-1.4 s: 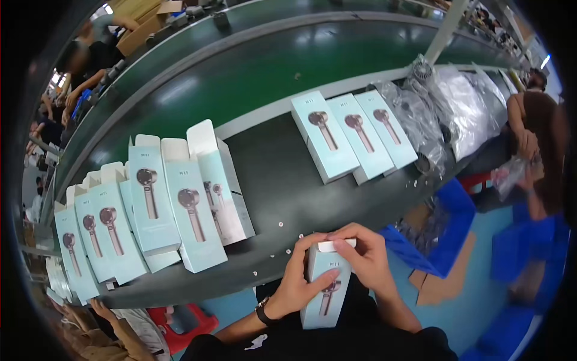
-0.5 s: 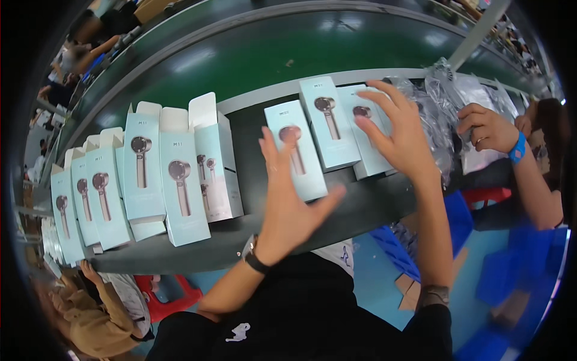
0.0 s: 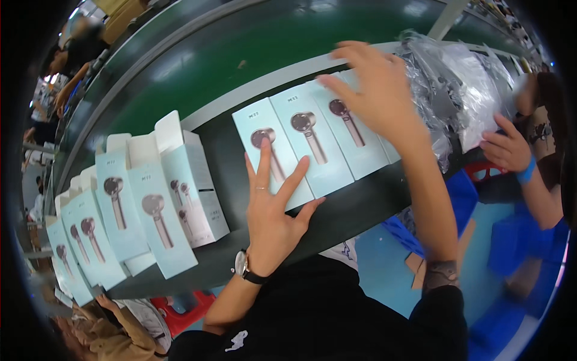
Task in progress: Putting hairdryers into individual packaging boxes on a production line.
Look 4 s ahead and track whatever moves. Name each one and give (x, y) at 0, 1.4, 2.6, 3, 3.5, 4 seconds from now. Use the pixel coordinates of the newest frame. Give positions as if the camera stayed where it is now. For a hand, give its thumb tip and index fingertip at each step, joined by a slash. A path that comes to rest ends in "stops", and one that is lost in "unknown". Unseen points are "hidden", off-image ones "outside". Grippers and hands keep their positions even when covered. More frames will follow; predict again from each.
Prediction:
light blue M11 product box: (271, 155) (272, 192) stops
light blue M11 product box: (195, 190) (195, 190) (195, 190) (195, 190) (209, 171) (223, 180)
hairdryer in clear plastic bag: hidden (393, 258) (342, 147) (300, 164) (290, 168) (319, 135)
left hand: (313, 201)/(307, 162) (352, 291)/(340, 246) (236, 296)/(194, 282) (213, 286)/(212, 251) (229, 226)/(188, 182) (228, 206)/(222, 154)
right hand: (330, 83)/(341, 65) (412, 298)/(454, 268) (393, 126)/(408, 88) (334, 153)/(348, 116) (321, 153)/(331, 115) (374, 129)/(385, 97)

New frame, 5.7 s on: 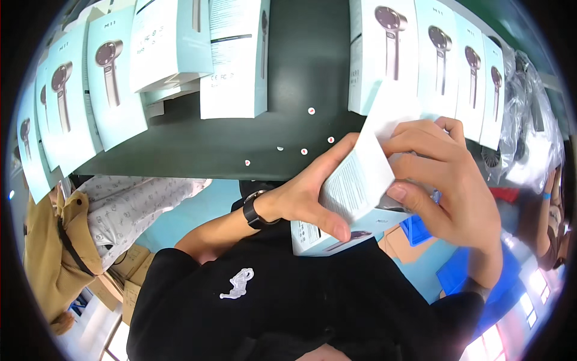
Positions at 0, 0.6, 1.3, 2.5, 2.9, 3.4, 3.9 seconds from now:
light blue M11 product box: (350, 203) (347, 199) (313, 250) (333, 231) (331, 237) (334, 236) (345, 213)
hairdryer in clear plastic bag: (394, 197) (397, 145) (394, 81) (348, 157) (349, 160) (349, 163) (389, 216)
left hand: (346, 235)/(372, 141) (356, 238)/(373, 110) (317, 124)/(379, 150) (350, 227)/(356, 125) (338, 233)/(362, 174) (323, 257)/(372, 177) (304, 262)/(332, 147)
right hand: (398, 195)/(396, 177) (404, 174)/(399, 166) (448, 100)/(390, 55) (350, 209)/(363, 164) (418, 191)/(439, 99) (415, 181)/(392, 87) (419, 194)/(514, 125)

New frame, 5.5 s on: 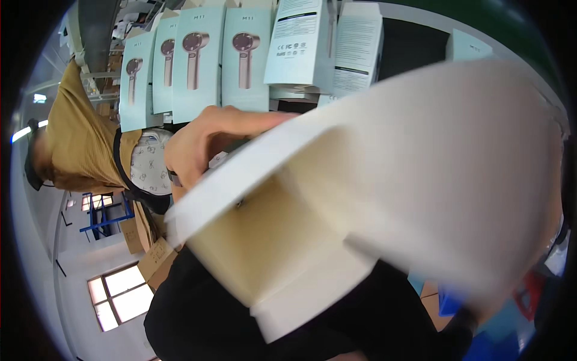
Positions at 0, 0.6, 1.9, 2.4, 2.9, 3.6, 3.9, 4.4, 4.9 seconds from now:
light blue M11 product box: (270, 221) (338, 222) (308, 210) (361, 232) (385, 185) (407, 198) (390, 203) (382, 206) (389, 208)
hairdryer in clear plastic bag: hidden (509, 97) hidden (498, 217) (512, 195) (454, 188) hidden hidden hidden
left hand: (237, 224)/(308, 124) (278, 254)/(370, 171) (224, 237)/(340, 151) (353, 264)/(387, 198) (364, 220)/(394, 147) (415, 222)/(417, 121) (410, 203)/(417, 119) (395, 206)/(415, 166) (389, 233)/(407, 165)
right hand: (551, 133)/(554, 125) (541, 214)/(551, 191) unknown

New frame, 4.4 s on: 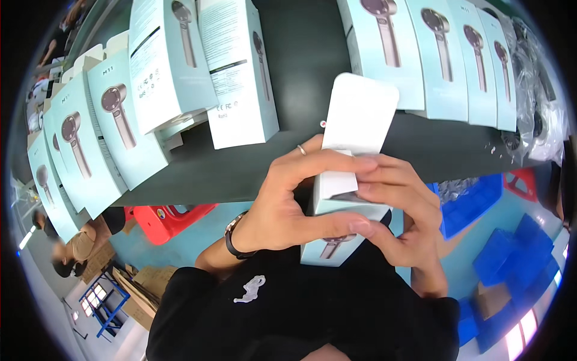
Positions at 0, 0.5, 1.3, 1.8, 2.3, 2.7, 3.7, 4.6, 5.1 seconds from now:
light blue M11 product box: (343, 218) (353, 217) (355, 219) (360, 210) (305, 44) (307, 35) (332, 57) stops
light blue M11 product box: (171, 61) (171, 61) (171, 61) (171, 61) (171, 61) (171, 61) (143, 48) (272, 250) (265, 230)
hairdryer in clear plastic bag: hidden hidden hidden hidden (534, 71) (534, 71) (541, 101) (499, 132) (419, 175)
left hand: (359, 220)/(365, 162) (364, 242)/(353, 162) (365, 231)/(358, 160) (372, 218)/(369, 158) outside (369, 110)/(345, 25) (192, 36)/(104, 1) (227, 305)/(218, 209) (220, 274)/(242, 188)
right hand: (350, 226)/(359, 187) (380, 234)/(386, 193) (387, 189)/(383, 178) (381, 211)/(381, 186) (533, 104)/(539, 94) unknown

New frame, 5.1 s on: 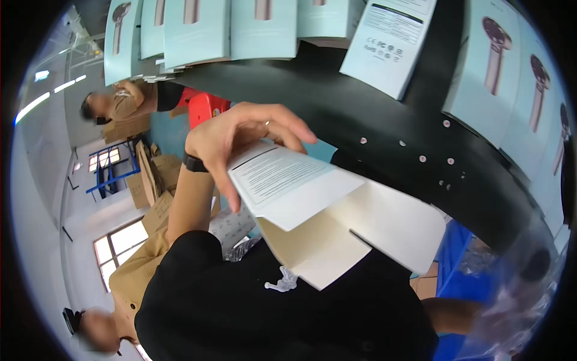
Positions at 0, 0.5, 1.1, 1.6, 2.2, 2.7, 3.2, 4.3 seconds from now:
light blue M11 product box: (302, 199) (378, 259) (441, 294) (437, 298) (454, 308) (458, 302) (518, 298) hidden
hairdryer in clear plastic bag: (518, 293) (475, 352) (500, 302) hidden hidden hidden hidden hidden
left hand: (223, 217)/(310, 140) (317, 296)/(405, 215) (405, 319)/(496, 192) (429, 311)/(505, 264) (438, 319)/(519, 222) (444, 304)/(515, 247) unknown
right hand: (232, 126)/outside (401, 332)/(530, 184) (492, 329)/(528, 269) (446, 293)/(492, 286) (489, 316)/(504, 282) (492, 285)/(508, 268) (371, 343)/(542, 290) unknown

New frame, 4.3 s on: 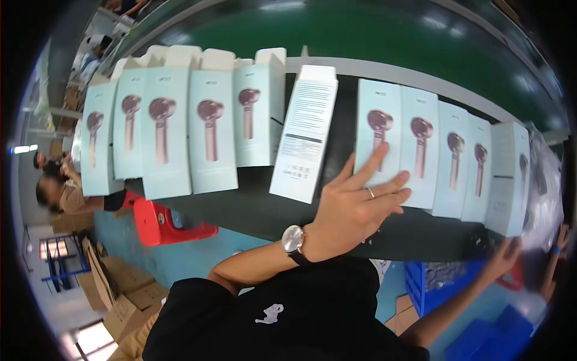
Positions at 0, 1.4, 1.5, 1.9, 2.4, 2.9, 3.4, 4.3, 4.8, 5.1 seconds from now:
light blue M11 product box: (304, 140) (352, 226) (352, 225) (343, 237) (344, 257) (365, 261) (378, 268) (355, 265) (366, 266) (364, 271)
hairdryer in clear plastic bag: hidden (503, 243) (501, 243) (496, 260) (514, 305) (462, 261) (447, 242) (381, 254) hidden hidden
left hand: (391, 206)/(403, 190) (330, 229)/(361, 209) (333, 229)/(362, 210) (339, 252)/(357, 222) (313, 289)/(350, 206) (353, 283)/(383, 231) (366, 297)/(393, 216) (365, 274)/(393, 238) (369, 284)/(390, 219) (370, 281)/(392, 228)
right hand: (510, 236)/(520, 232) (493, 258)/(510, 257) (492, 256)/(509, 255) (489, 283)/(500, 276) (507, 335)/(517, 313) (475, 281)/(505, 228) (454, 245)/(472, 224) (360, 283)/(376, 255) (388, 277)/(398, 258) (389, 258)/(404, 246)

